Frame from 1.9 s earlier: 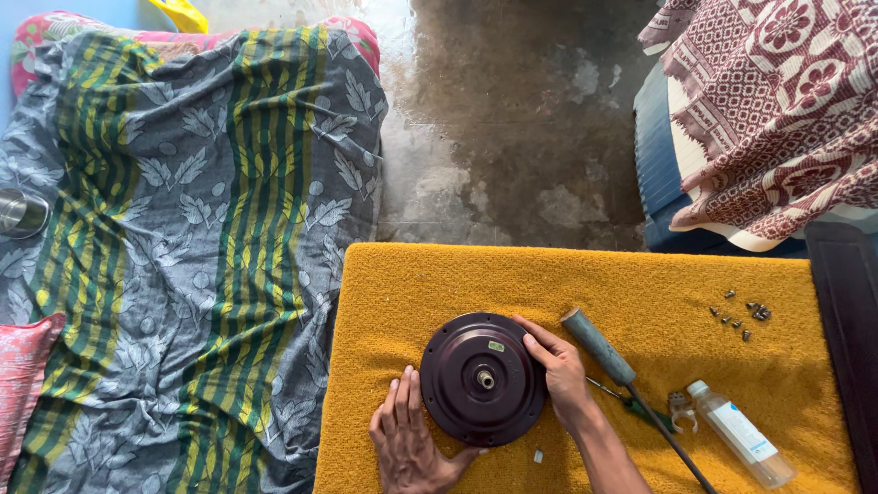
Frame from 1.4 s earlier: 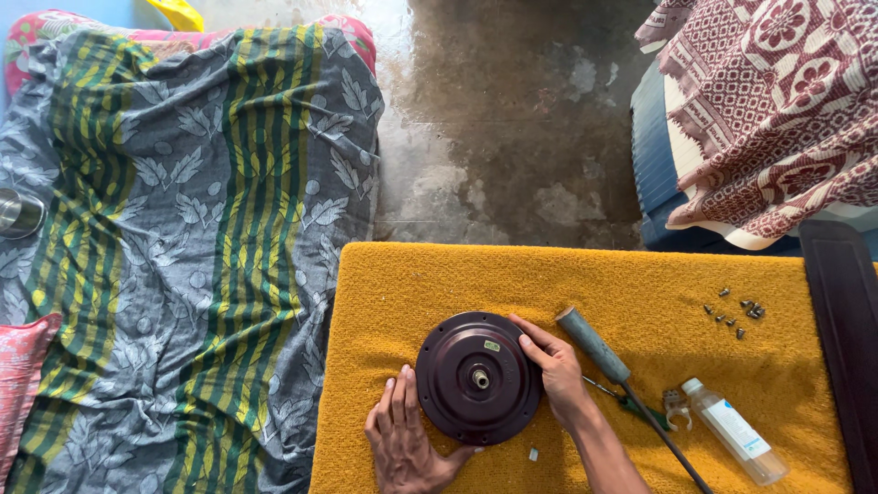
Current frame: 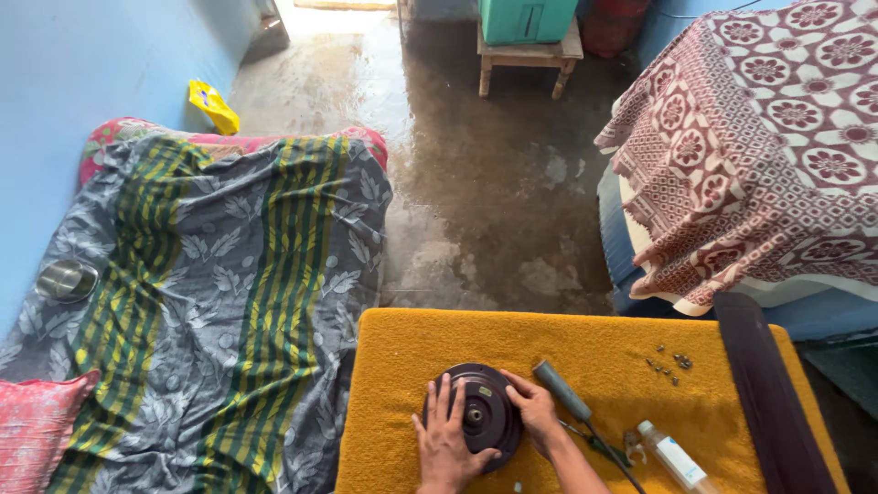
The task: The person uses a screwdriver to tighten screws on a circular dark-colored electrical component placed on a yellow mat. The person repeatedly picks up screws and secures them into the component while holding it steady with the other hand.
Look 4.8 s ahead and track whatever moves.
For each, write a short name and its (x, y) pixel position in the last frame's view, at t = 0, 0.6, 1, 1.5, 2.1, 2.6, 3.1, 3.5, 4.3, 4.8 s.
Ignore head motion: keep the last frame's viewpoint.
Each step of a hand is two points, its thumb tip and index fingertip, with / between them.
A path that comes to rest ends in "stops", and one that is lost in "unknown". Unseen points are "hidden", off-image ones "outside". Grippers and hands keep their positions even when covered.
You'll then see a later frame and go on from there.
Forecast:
round dark fan motor housing: (475, 416) (464, 412) (462, 407) (455, 409) (460, 412) stops
small metal screw: hidden hidden hidden (646, 371) (644, 356) (491, 371) (488, 371) hidden hidden hidden
left hand: (495, 457)/(457, 379) (489, 455)/(453, 374) (482, 451)/(447, 368) (474, 448)/(440, 363) (475, 456)/(451, 367) (477, 461)/(461, 372) stops
right hand: (505, 386)/(499, 372) (493, 384)/(486, 367) (509, 392)/(507, 379) (648, 377)/(655, 370) (645, 354)/(648, 348) (494, 372)/(492, 364) (487, 372)/(490, 371) (483, 370)/(494, 367) (485, 373)/(493, 376) (479, 364)/(494, 372)

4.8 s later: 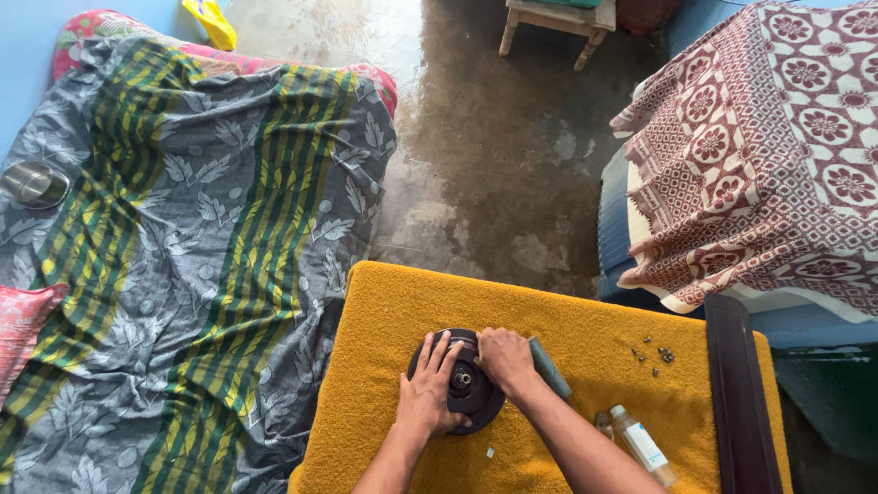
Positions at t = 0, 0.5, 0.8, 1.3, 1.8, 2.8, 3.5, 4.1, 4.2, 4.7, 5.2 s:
left hand: (463, 427)/(460, 341) (464, 427)/(461, 343) (463, 428)/(460, 342) (462, 427)/(456, 343) (463, 425)/(457, 341) (462, 424)/(458, 340) (464, 423)/(458, 339) (466, 425)/(459, 340) (468, 425)/(459, 340) (485, 405)/(440, 336) (481, 401)/(425, 344)
right hand: (476, 334)/(488, 344) (488, 344)/(490, 336) (485, 345)/(487, 340) (474, 332)/(489, 344) (474, 333)/(490, 340) (474, 334)/(486, 341) (478, 338)/(485, 342) (474, 331)/(485, 341) (486, 319)/(496, 338) (612, 357)/(619, 350) (626, 353)/(634, 353)

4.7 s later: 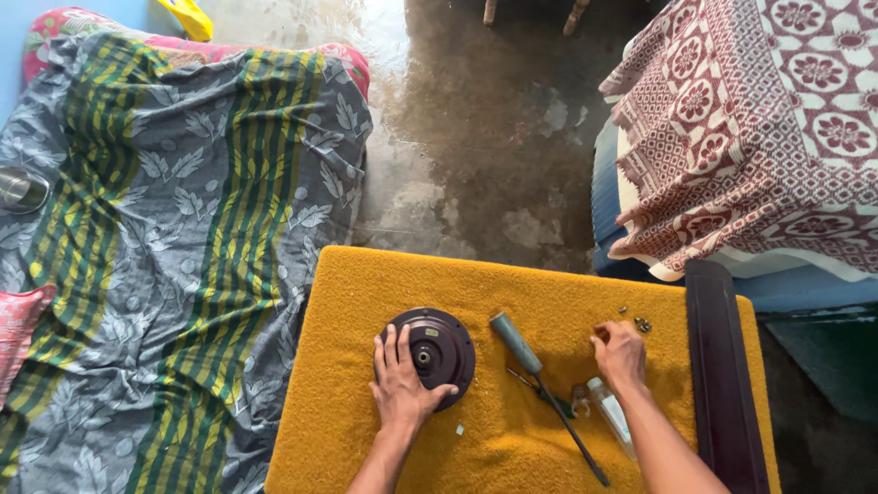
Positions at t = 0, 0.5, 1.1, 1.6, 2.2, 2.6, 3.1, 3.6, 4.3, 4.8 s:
small metal screw: hidden (609, 331) (477, 355) (464, 366) hidden hidden hidden hidden hidden hidden
left hand: (453, 392)/(405, 325) (451, 388)/(391, 334) stops
right hand: (592, 336)/(599, 328) (607, 331)/(616, 330) (483, 359)/(479, 350) (472, 367)/(469, 366) (466, 363)/(470, 362) (474, 372)/(473, 363) (464, 358)/(478, 371) stops

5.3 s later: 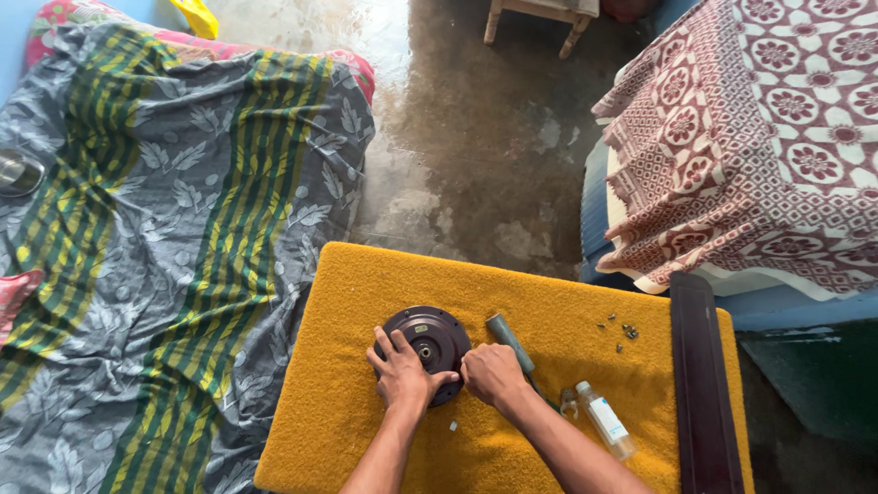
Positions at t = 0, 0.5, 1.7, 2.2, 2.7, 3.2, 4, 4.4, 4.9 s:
left hand: (456, 380)/(392, 332) (454, 370)/(390, 337) (444, 367)/(377, 328) (446, 370)/(389, 310) stops
right hand: (465, 363)/(478, 370) (511, 331)/(510, 352) (477, 362)/(477, 356) (473, 349)/(470, 344) (466, 349)/(477, 352) (465, 346)/(477, 353) stops

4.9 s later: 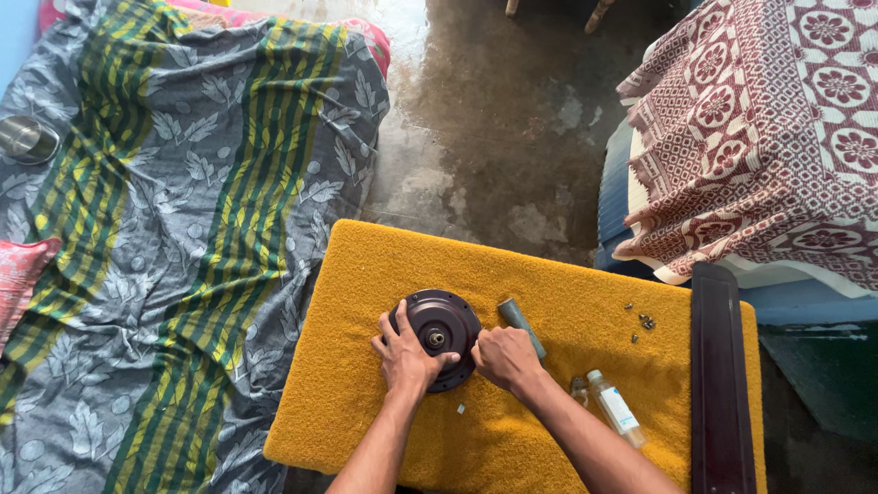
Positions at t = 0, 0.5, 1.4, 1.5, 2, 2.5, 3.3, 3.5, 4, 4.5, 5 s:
green-handled screwdriver: (550, 385) (550, 385) (550, 385) (550, 385) (550, 385) (550, 385) (568, 367) (581, 362) (527, 354) (508, 346) (498, 338)
left hand: (459, 361)/(401, 300) (457, 362)/(401, 300) (457, 362)/(401, 300) (455, 362)/(401, 302) (464, 356)/(396, 313) (454, 351)/(386, 329) (461, 368)/(409, 295) (474, 364)/(425, 294) stops
right hand: (476, 344)/(490, 351) (474, 344)/(489, 354) (475, 345)/(491, 359) (475, 346)/(488, 351) (625, 323)/(630, 318) (591, 348)/(598, 346) (565, 374)/(575, 364) (582, 368)/(589, 360) (528, 364)/(536, 353) (510, 353)/(518, 343) (495, 333)/(501, 323)

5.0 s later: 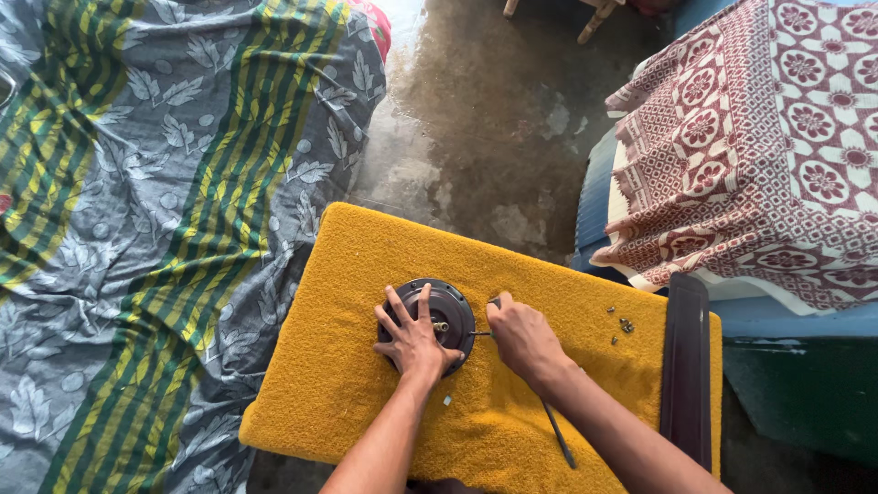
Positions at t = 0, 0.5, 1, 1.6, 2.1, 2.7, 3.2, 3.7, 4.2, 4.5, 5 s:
right hand: (496, 328)/(503, 319) (500, 335)/(509, 330) (496, 333)/(520, 328) (498, 339)/(515, 317) (508, 335)/(513, 317) (506, 347)/(527, 349) (509, 337)/(516, 338) (515, 341)/(516, 342) (494, 332)/(515, 332) (510, 343)/(504, 322) (513, 337)/(511, 331)

